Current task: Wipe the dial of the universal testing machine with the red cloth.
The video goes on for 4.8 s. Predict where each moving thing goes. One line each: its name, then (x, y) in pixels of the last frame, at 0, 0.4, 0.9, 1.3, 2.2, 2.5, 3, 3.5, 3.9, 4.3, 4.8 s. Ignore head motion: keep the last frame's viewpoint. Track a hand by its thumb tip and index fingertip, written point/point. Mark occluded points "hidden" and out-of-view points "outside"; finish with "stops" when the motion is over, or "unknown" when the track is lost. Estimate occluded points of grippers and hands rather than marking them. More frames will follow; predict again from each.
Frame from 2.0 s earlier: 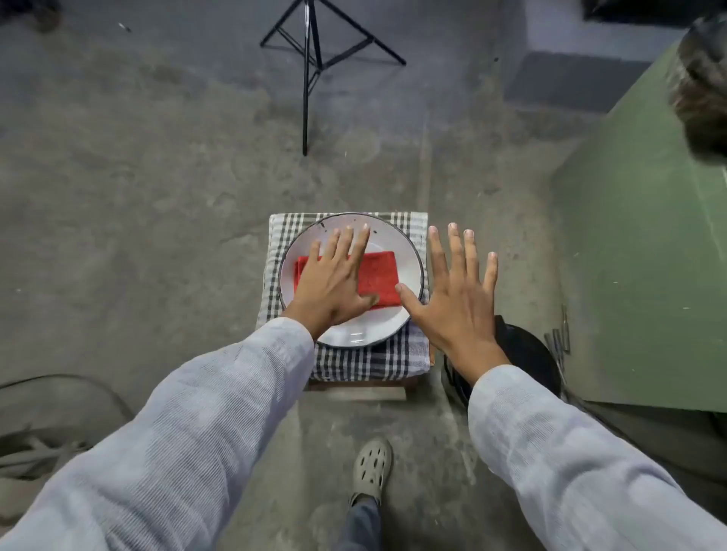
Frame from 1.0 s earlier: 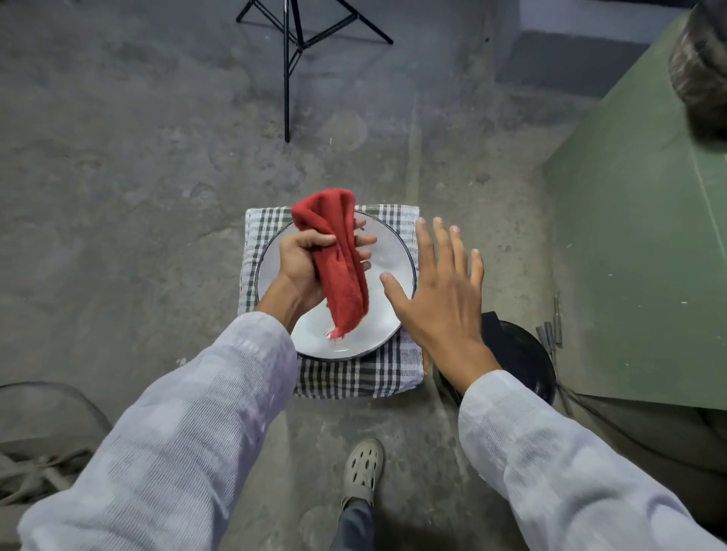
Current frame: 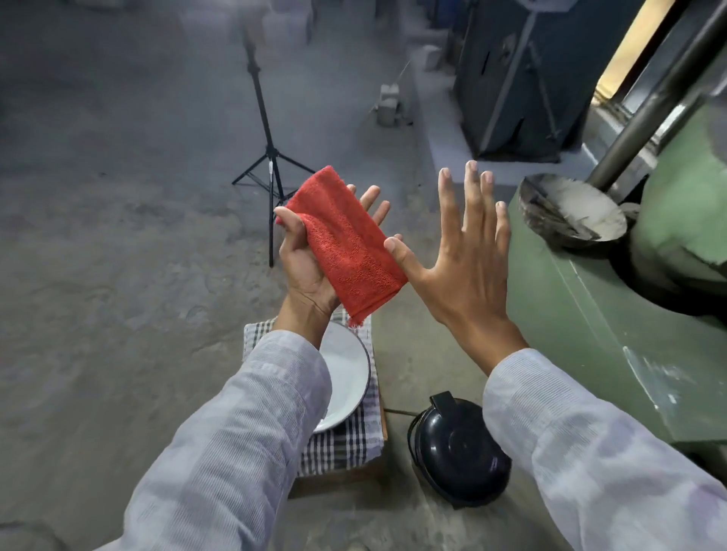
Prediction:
red cloth: (345, 244) (531, 150) hidden hidden hidden hidden hidden hidden hidden hidden hidden
left hand: (298, 204)/(370, 191) (469, 51)/(566, 69) unknown
right hand: (394, 233)/(454, 168) (631, 156)/outside unknown

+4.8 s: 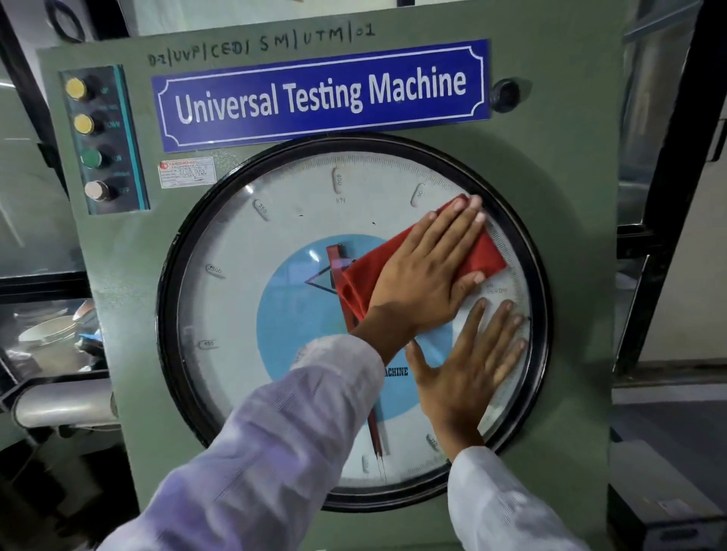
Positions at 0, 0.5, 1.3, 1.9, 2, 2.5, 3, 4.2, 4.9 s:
red cloth: (418, 264) (262, 267) (331, 254) (323, 246) (315, 248) (315, 248) (329, 262) (211, 215) (428, 198)
left hand: (477, 269)/(471, 212) (290, 228)/(250, 192) (378, 260)/(392, 210) (359, 226)/(342, 177) (340, 210)/(301, 173) (352, 221)/(325, 176) (375, 254)/(364, 201) (210, 158)/(158, 148) (496, 186)/(479, 172)
right hand: (413, 332)/(489, 304) (407, 300)/(477, 244) (404, 298)/(480, 245) (405, 298)/(480, 244) (405, 298)/(479, 243) (405, 298)/(479, 244) (407, 297)/(477, 242) (406, 299)/(472, 241) (414, 300)/(472, 250)

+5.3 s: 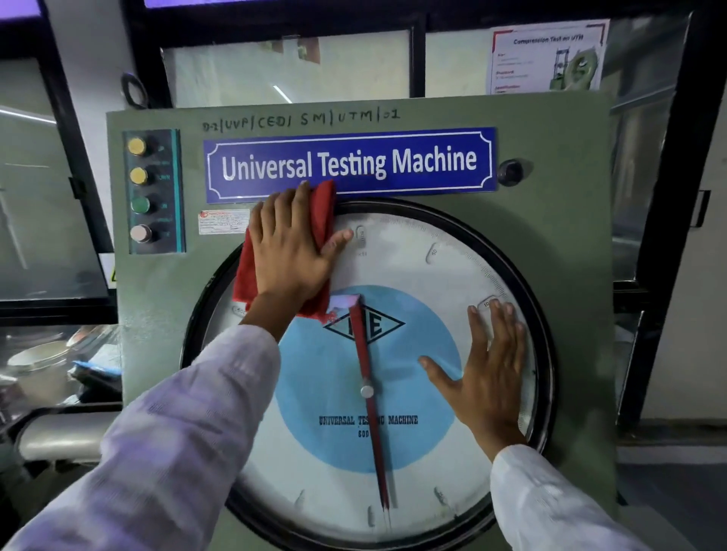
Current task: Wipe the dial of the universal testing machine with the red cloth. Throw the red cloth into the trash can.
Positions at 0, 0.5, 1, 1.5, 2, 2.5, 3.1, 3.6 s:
red cloth: (286, 252) (262, 264) (97, 348) hidden hidden hidden hidden hidden
left hand: (342, 228)/(301, 190) (265, 257)/(267, 192) (69, 335)/(79, 265) unknown
right hand: (426, 350)/(481, 309) (427, 355)/(482, 313) (247, 369)/(296, 297) outside unknown

